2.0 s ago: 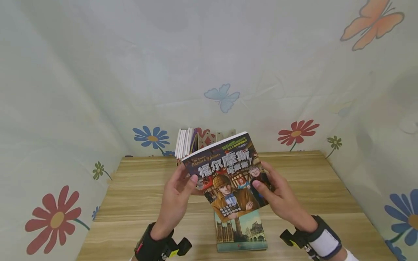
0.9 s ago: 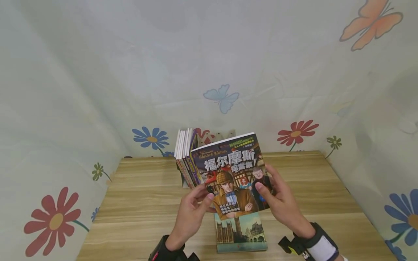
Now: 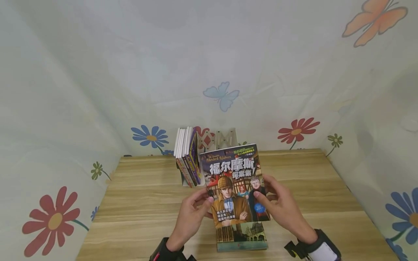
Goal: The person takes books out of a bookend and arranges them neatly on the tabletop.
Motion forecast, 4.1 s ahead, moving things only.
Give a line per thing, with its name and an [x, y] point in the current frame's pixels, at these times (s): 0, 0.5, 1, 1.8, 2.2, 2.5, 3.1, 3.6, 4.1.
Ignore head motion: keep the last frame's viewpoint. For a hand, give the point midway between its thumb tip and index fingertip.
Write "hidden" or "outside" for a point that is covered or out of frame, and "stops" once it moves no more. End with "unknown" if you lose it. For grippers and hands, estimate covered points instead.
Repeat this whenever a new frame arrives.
dark Sherlock Holmes book: [236, 186] [238, 194] [239, 201] [239, 211] [239, 214] stops
left hand: [216, 191] [217, 193] [217, 197] [219, 205] [221, 207] [221, 209] [221, 210] [220, 211] [216, 209]
right hand: [257, 182] [259, 187] [259, 194] [257, 205] [258, 207] [258, 208] stops

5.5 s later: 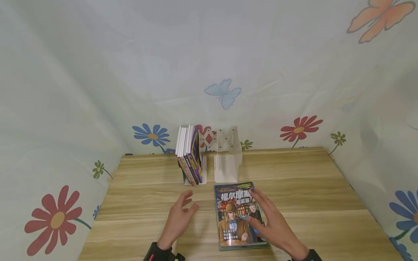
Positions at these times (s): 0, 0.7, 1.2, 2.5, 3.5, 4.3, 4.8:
blue and yellow book: [181, 155] [181, 155] [181, 155] [181, 155] [181, 156] [179, 159] [178, 164]
left hand: [200, 193] [187, 177] [183, 169] [179, 149] [187, 150] [182, 154] [180, 157]

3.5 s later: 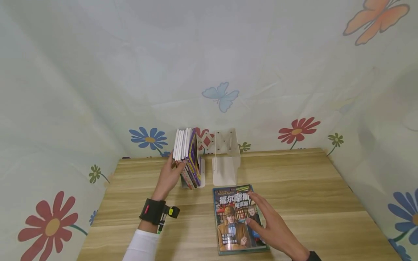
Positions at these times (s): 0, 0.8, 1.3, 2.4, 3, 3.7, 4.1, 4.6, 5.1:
blue and yellow book: [178, 159] [177, 162] [176, 167] [171, 161] [169, 157] [164, 154] [160, 151] [155, 146] [164, 143]
left hand: [185, 153] [180, 158] [178, 160] [169, 155] [164, 152] [158, 149] [153, 146] [143, 144] [136, 141]

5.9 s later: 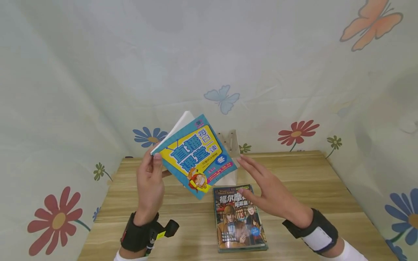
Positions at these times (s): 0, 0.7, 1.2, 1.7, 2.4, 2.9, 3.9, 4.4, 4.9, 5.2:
blue and yellow book: [195, 156] [213, 172] [219, 180] [224, 185] [227, 188] [228, 186] [232, 180] [236, 187] [238, 194] [240, 198]
left hand: [167, 149] [184, 157] [186, 159] [189, 161] [195, 167] [198, 169] [215, 184] [215, 185] [218, 189] [220, 191]
right hand: [241, 175] [242, 174] [244, 171] [246, 170] [250, 169] [252, 169] [259, 169] [261, 175] [261, 182] [261, 186]

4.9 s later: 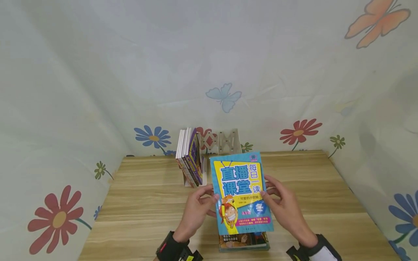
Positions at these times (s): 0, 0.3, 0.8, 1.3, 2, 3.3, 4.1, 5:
blue and yellow book: [240, 194] [242, 197] [242, 203] [241, 206] [241, 209] [242, 214] stops
left hand: [220, 189] [221, 191] [222, 196] [222, 199] [220, 201] [219, 205] [206, 196] [197, 191]
right hand: [264, 181] [263, 186] [262, 191] [260, 194] [259, 199] [259, 206] [259, 200] [250, 198]

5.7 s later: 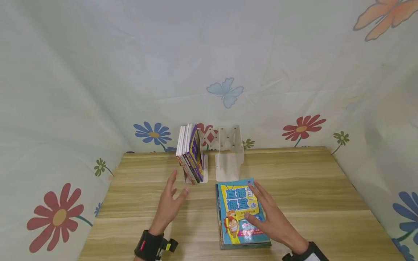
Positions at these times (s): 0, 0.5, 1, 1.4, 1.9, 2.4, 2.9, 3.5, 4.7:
left hand: [186, 177] [184, 166] [186, 161] [187, 158] [187, 155] [186, 152] [184, 152] [182, 152] [175, 148]

